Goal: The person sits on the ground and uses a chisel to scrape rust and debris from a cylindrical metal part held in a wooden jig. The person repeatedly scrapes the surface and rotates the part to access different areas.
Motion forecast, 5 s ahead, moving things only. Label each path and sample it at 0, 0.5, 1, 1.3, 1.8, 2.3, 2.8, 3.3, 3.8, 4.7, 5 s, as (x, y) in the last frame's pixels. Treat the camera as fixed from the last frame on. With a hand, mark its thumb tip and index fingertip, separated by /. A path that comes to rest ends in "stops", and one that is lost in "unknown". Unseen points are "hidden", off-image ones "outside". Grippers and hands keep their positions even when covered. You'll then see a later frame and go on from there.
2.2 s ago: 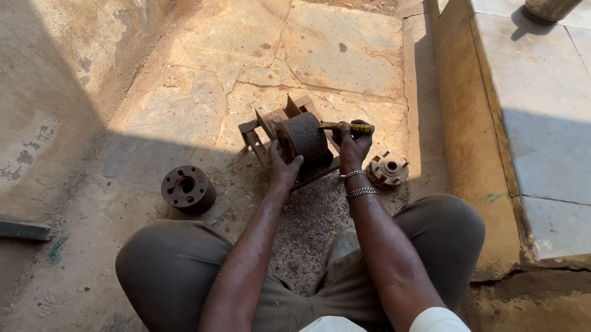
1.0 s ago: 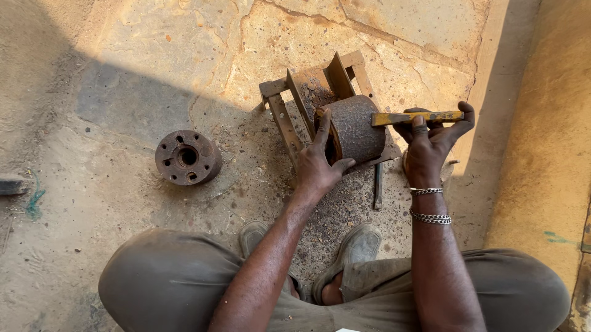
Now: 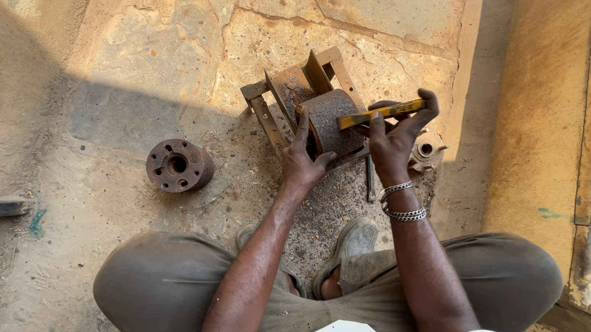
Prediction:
yellow chisel: (382, 113) (398, 109) (402, 107) (392, 110) (379, 120) (388, 109) (376, 118) (382, 115) (381, 119) (392, 116) (409, 105)
left hand: (339, 154)/(300, 106) (341, 161)/(307, 116) (341, 163)/(308, 118) (340, 161)/(305, 113) (339, 155)/(303, 107) (339, 151)/(294, 108) (336, 152)/(292, 108) (336, 152)/(292, 109) (336, 152)/(292, 110) (330, 145)/(285, 109) (334, 147)/(288, 112)
right hand: (384, 111)/(424, 96) (388, 105)/(435, 85) (390, 109)/(433, 89) (379, 113)/(422, 92) (379, 114)/(426, 94) (378, 112)/(422, 92) (375, 110)/(422, 93) (373, 116)/(415, 100) (372, 116)/(414, 100) (389, 116)/(435, 101) (401, 103)/(451, 95)

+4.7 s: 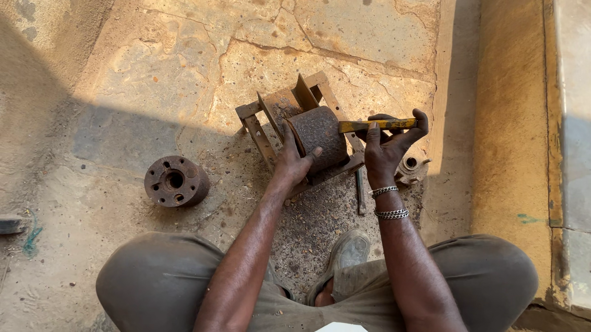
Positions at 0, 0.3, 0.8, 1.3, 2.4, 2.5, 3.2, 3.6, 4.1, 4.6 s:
yellow chisel: (378, 124) (391, 113) (384, 113) (376, 115) (360, 126) (362, 127) (366, 124) (345, 128) (379, 120) (389, 122)
right hand: (375, 124)/(415, 110) (384, 112)/(426, 102) (376, 110)/(411, 101) (366, 111)/(402, 99) (362, 121)/(393, 115) (355, 125)/(385, 113) (359, 121)/(395, 113) (351, 122)/(380, 107) (369, 116)/(405, 107) (378, 122)/(414, 108)

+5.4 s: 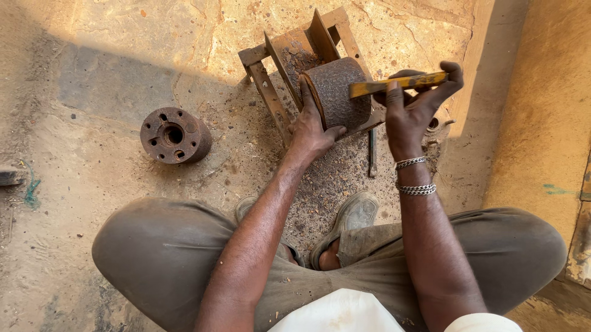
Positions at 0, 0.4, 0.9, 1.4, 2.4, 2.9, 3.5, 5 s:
yellow chisel: (399, 84) (411, 82) (364, 95) (375, 89) (430, 74) (391, 75) (408, 72) (385, 80)
left hand: (345, 132)/(296, 82) (345, 123)/(298, 74) (345, 119)/(294, 75) (343, 117)/(296, 76) (345, 117)/(296, 77) stops
right hand: (383, 82)/(434, 63) (399, 79)/(450, 62) (365, 90)/(405, 70) (377, 89)/(421, 66) (420, 67)/(476, 56) (381, 70)/(418, 53) (389, 67)/(426, 59) (370, 72)/(405, 62)

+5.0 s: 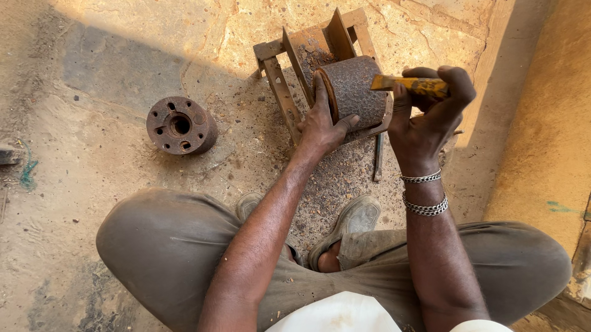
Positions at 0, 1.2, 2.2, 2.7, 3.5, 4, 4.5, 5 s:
yellow chisel: (410, 86) (388, 86) (359, 49) (365, 56) (349, 68) (370, 73) (417, 90) (419, 84)
right hand: (394, 76)/(434, 69) (377, 79)/(411, 67) (351, 47)/(371, 23) (360, 45)/(385, 25) (347, 69)/(356, 40) (364, 69)/(380, 48) (410, 89)/(449, 72) (411, 83)/(455, 69)

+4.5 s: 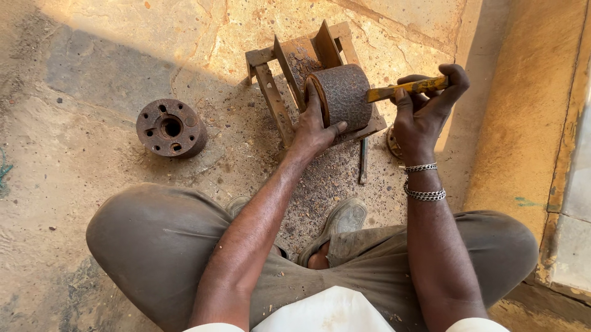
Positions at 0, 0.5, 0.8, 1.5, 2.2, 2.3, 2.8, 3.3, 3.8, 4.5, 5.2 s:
yellow chisel: (407, 89) (410, 83) (411, 86) (396, 91) (392, 92) (406, 89) (406, 78) (396, 66) (402, 76) (404, 87) (427, 77)
right hand: (400, 88)/(437, 72) (402, 82)/(442, 67) (396, 81)/(436, 72) (387, 87)/(417, 74) (384, 88)/(414, 76) (394, 84)/(429, 75) (400, 81)/(443, 61) (391, 64)/(423, 48) (397, 79)/(445, 53) (395, 85)/(435, 67) (419, 72)/(466, 57)

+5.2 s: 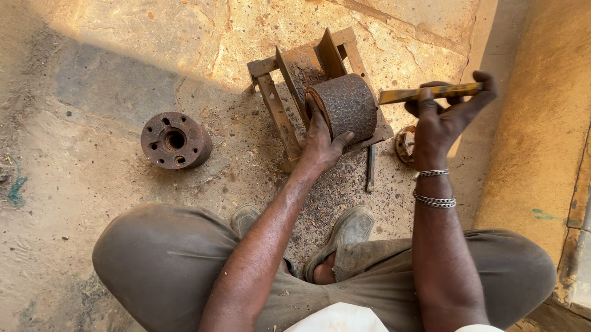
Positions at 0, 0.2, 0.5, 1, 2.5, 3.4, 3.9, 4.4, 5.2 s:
yellow chisel: (430, 93) (386, 99) (378, 100) (373, 99) (371, 113) (402, 102) (433, 97) (394, 102) (413, 85)
right hand: (423, 87)/(471, 74) (390, 98)/(429, 77) (382, 98)/(423, 77) (379, 99)/(417, 75) (372, 110)/(417, 93) (397, 98)/(447, 83) (422, 96)/(475, 80) (400, 94)/(452, 73) (402, 81)/(442, 63)

